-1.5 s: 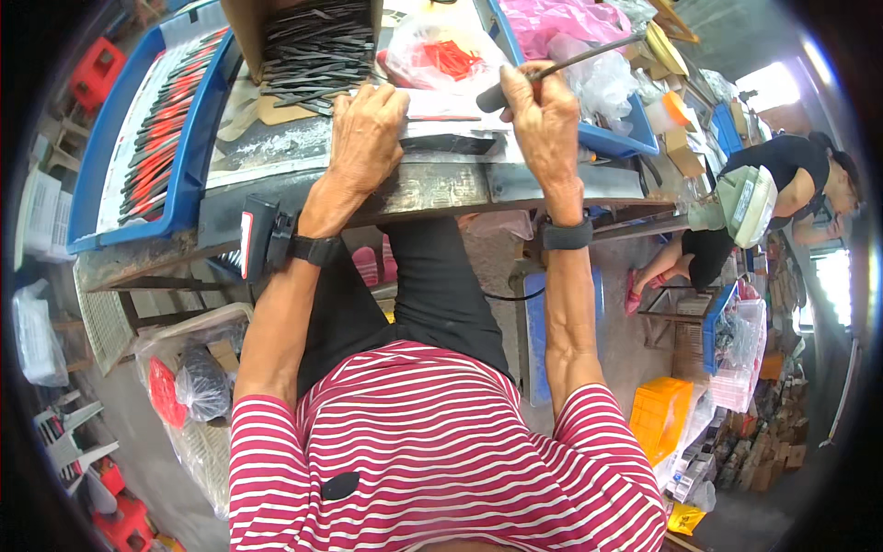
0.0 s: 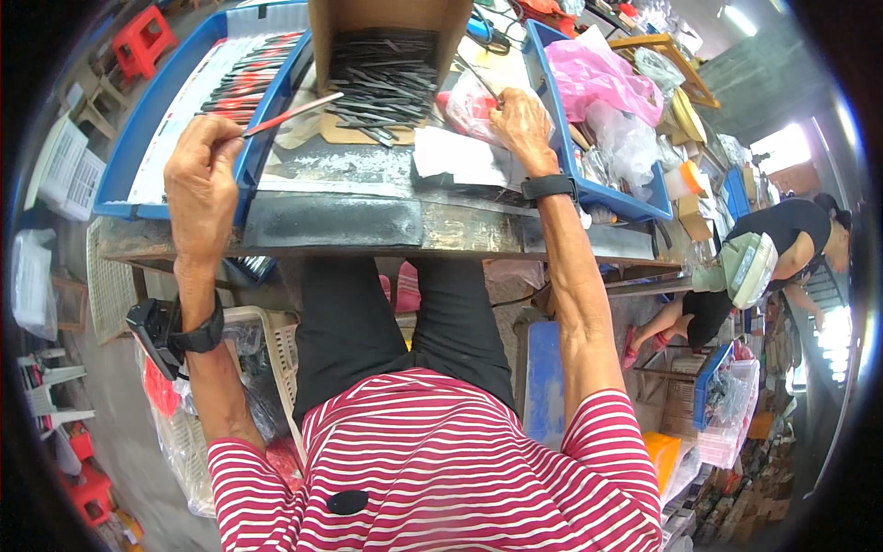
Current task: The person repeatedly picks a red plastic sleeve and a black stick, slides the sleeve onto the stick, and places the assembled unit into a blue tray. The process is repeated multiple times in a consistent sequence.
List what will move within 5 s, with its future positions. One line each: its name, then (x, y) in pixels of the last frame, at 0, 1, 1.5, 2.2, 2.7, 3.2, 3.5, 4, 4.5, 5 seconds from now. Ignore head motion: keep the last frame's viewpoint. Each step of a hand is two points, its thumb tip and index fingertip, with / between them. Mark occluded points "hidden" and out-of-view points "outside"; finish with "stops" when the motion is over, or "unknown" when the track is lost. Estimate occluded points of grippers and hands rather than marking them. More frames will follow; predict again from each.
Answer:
black-handled metal rod tool: (486, 86) (562, 81) (565, 116) (554, 125) (592, 138) (607, 187) (547, 277) (516, 290) (523, 262) (531, 231)
black stick with red sleeve: (287, 116) (197, 157) hidden hidden hidden hidden hidden hidden hidden hidden
red plastic sleeve: hidden hidden (529, 132) (527, 127) (552, 138) (548, 173) (519, 219) (495, 235) stops
black stick: hidden hidden hidden hidden hidden (476, 208) (496, 233) (488, 234) (484, 231) (493, 231)
left hand: (235, 141)/(234, 136) (169, 172)/(172, 163) (229, 137)/(237, 125) (351, 130)/(358, 124) (331, 125)/(343, 116) (443, 198)/(452, 191) (473, 229)/(488, 200) (485, 240)/(498, 207) (481, 239)/(495, 212) (475, 226)/(481, 213)
right hand: (496, 108)/(501, 104) (531, 99)/(534, 100) (541, 132)/(543, 135) (539, 131)/(545, 126) (562, 149)/(561, 143) (565, 197)/(564, 182) (551, 253)/(551, 233) (526, 274)/(524, 251) (524, 268)/(516, 247) (520, 248)/(507, 225)

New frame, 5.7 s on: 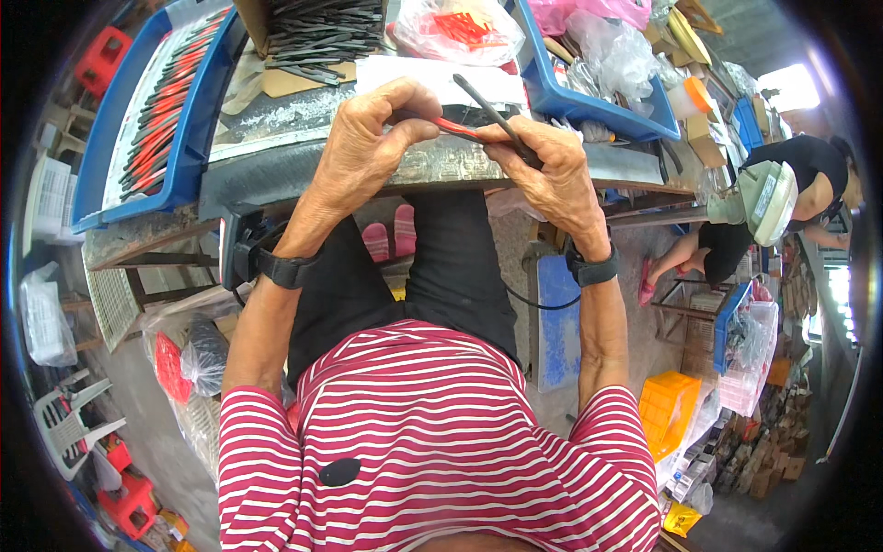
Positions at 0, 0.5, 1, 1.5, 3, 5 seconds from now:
black-handled metal rod tool: (502, 124) (498, 97) (521, 59) (568, 33) (553, 32) (495, 33)
red plastic sleeve: (459, 130) (449, 102) (456, 85) (451, 86) (453, 89) (145, 133)
black stick: (459, 134) (447, 105) (453, 88) (448, 87) (449, 90) (148, 130)
left hand: (431, 130)/(434, 116) (410, 100)/(410, 87) (411, 89)/(409, 84) (412, 90)/(410, 86) (412, 92)/(409, 90) (129, 162)/(127, 156)
right hand: (489, 151)/(483, 130) (490, 120)/(487, 104) (503, 80)/(506, 69) (527, 43)/(527, 40) (507, 33)/(517, 30) (507, 51)/(513, 48)

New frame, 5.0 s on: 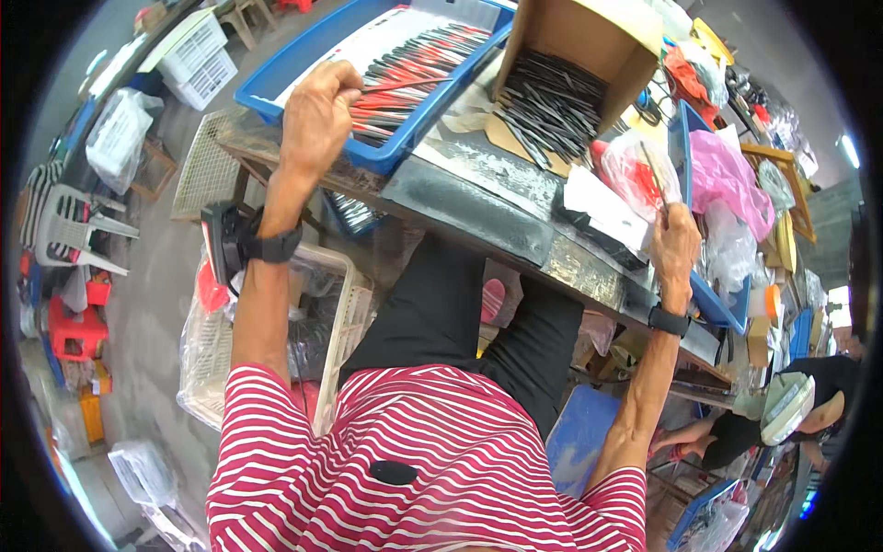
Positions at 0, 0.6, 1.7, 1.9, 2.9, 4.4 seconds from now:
black-handled metal rod tool: (661, 193) (700, 219) (704, 281) (704, 288) (694, 261) (697, 301)
red plastic sleeve: (389, 87) (364, 105) hidden hidden hidden hidden
black stick: (393, 87) (367, 107) hidden hidden hidden hidden
red plastic sleeve: hidden (661, 222) (684, 257) (687, 262) (664, 246) (681, 271)
left hand: (357, 96)/(360, 89) (318, 106)/(333, 98) (413, 79)/(459, 61) (493, 106)/(512, 102) (518, 146)/(532, 140) (556, 117)/(561, 113)
right hand: (662, 212)/(667, 212) (671, 238)/(670, 241) (690, 266)/(687, 267) (689, 270)/(688, 270) (665, 267)/(666, 266) (683, 280)/(683, 278)

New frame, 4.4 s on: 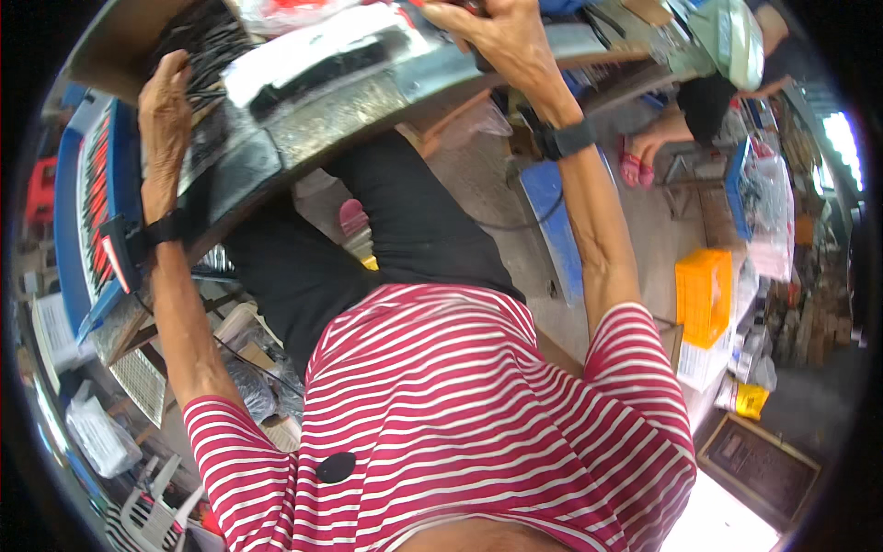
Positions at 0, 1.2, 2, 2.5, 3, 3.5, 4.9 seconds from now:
black-handled metal rod tool: (476, 7) (355, 24) (311, 102) (314, 120) (313, 113) (315, 90) outside
red plastic sleeve: (418, 4) (307, 54) (286, 97) (284, 107) (282, 109) (280, 92) (312, 52)
black stick: hidden (282, 96) (280, 106) (279, 113) (277, 115) (280, 96) (309, 55)
left hand: (182, 69)/(185, 60) (267, 113)/(252, 83) (256, 106)/(262, 95) (258, 110)/(263, 102) (253, 109)/(258, 100) (248, 98)/(255, 88) (284, 72)/(281, 66)
right hand: (430, 8)/(431, 7) (324, 72)/(327, 70) (338, 105)/(307, 91) (351, 114)/(304, 103) (342, 113)/(308, 101) (333, 97)/(309, 83) (257, 14)/outside

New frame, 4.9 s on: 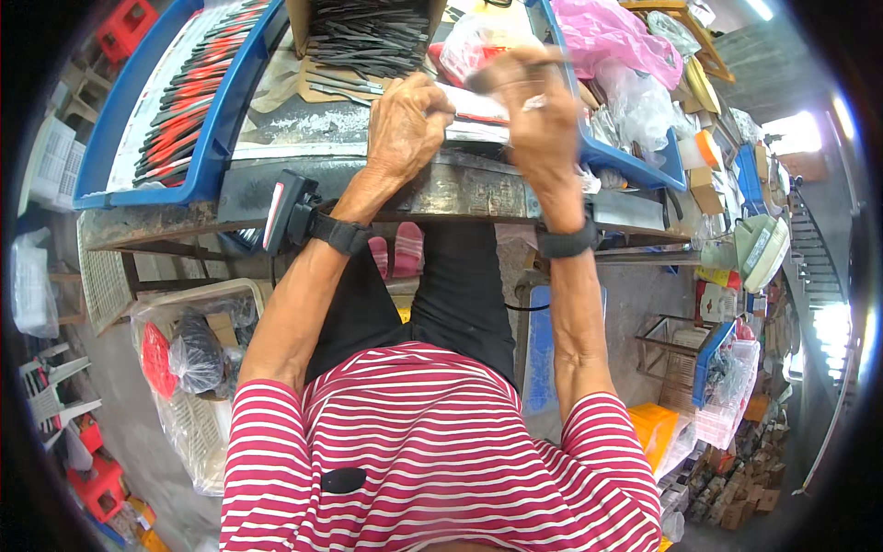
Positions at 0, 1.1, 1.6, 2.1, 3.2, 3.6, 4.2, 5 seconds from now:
black-handled metal rod tool: (531, 69) (624, 96) (605, 87) (493, 41) (592, 73) (555, 103) (573, 115) (576, 122)
red plastic sleeve: (477, 119) (480, 121) (479, 120) (361, 82) (185, 104) hidden hidden hidden
black stick: (473, 120) (477, 122) (475, 121) (367, 82) (188, 104) hidden hidden hidden
red plastic sleeve: hidden hidden hidden hidden (531, 106) (525, 120) (531, 123) (518, 118)
left hand: (444, 118)/(445, 111) (436, 113)/(443, 112) (433, 113)/(441, 112) (314, 96)/(314, 90) (151, 120)/(159, 107) (233, 58)/(243, 48) (343, 66)/(351, 56) (358, 66)/(369, 56)
right hand: (491, 70)/(503, 62) (571, 81)/(575, 86) (569, 84)/(576, 85) (503, 68)/(508, 64) (553, 91)/(560, 100) (545, 130)/(556, 135) (544, 136)/(546, 131) (534, 138)/(532, 131)

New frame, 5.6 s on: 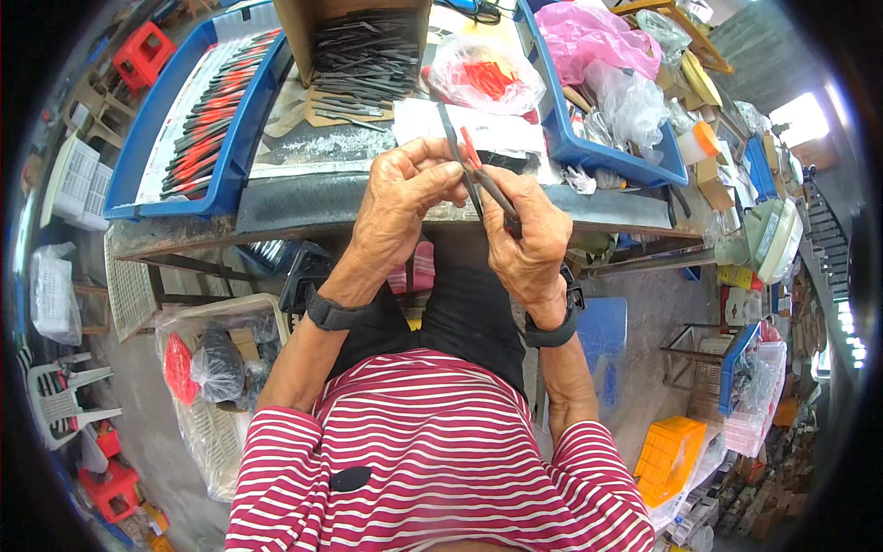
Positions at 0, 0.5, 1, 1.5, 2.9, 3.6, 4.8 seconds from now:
black-handled metal rod tool: (494, 193) (486, 217) (481, 198) (518, 111) (518, 70) (579, 70) (541, 93)
red plastic sleeve: (470, 148) (470, 163) (460, 151) (476, 121) (468, 129) stops
black stick: (459, 159) (461, 161) (453, 148) (474, 120) (465, 130) stops
left hand: (455, 165)/(467, 154) (460, 178)/(468, 166) (461, 166)/(465, 159) (454, 115)/(453, 110) (442, 129)/(439, 124) (437, 128)/(438, 124) (432, 128)/(440, 125)
right hand: (487, 195)/(487, 163) (488, 203)/(480, 176) (482, 207)/(472, 165) (507, 136)/(499, 116) (476, 81)/(483, 75) (524, 71)/(535, 74) (508, 102)/(521, 102)

